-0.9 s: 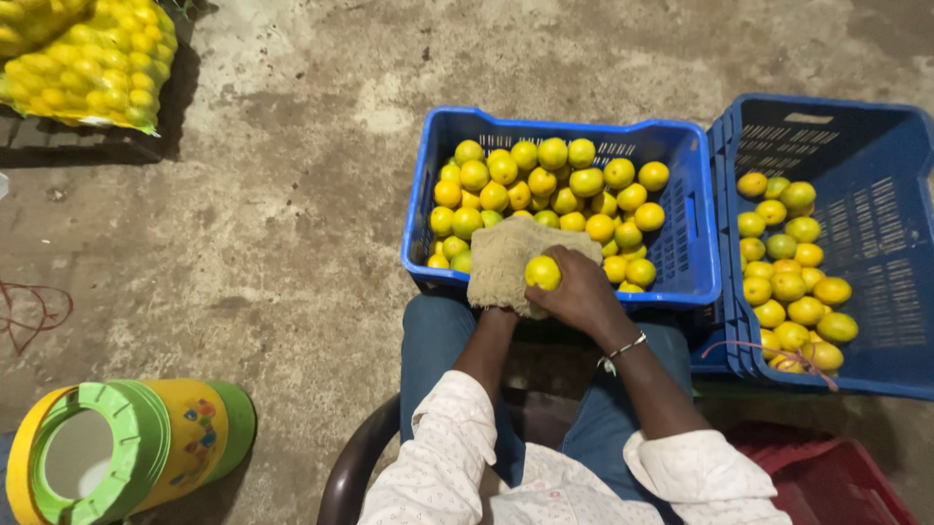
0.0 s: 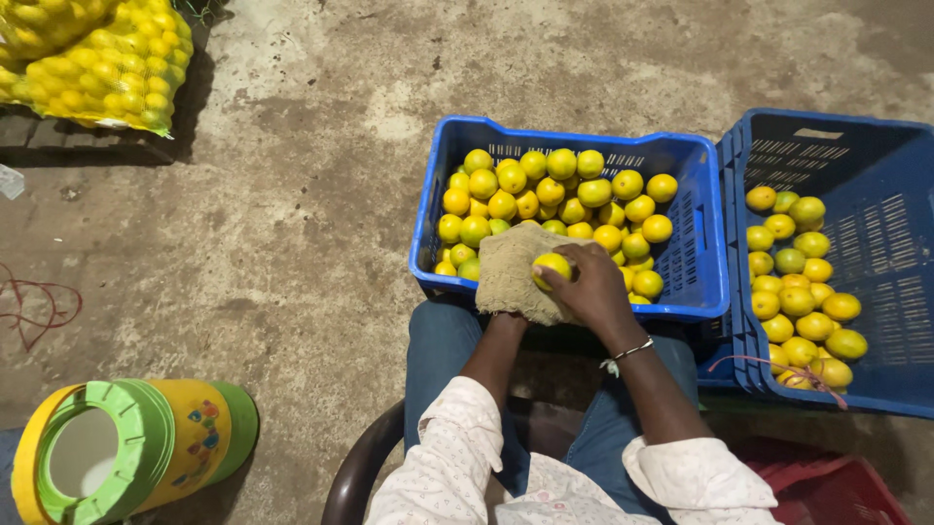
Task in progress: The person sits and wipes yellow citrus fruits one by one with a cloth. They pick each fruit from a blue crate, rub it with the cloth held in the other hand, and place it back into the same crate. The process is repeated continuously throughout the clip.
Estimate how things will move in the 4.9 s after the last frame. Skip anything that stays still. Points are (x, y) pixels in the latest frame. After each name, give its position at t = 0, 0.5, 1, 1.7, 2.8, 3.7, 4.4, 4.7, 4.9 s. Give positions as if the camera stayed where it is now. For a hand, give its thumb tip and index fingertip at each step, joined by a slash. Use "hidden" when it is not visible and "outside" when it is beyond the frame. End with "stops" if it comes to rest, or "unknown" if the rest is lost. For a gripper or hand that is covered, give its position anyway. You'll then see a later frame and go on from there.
left hand: (511, 245)/(531, 234) (512, 249)/(531, 238) (523, 248)/(533, 235) (534, 252)/(552, 236) unknown

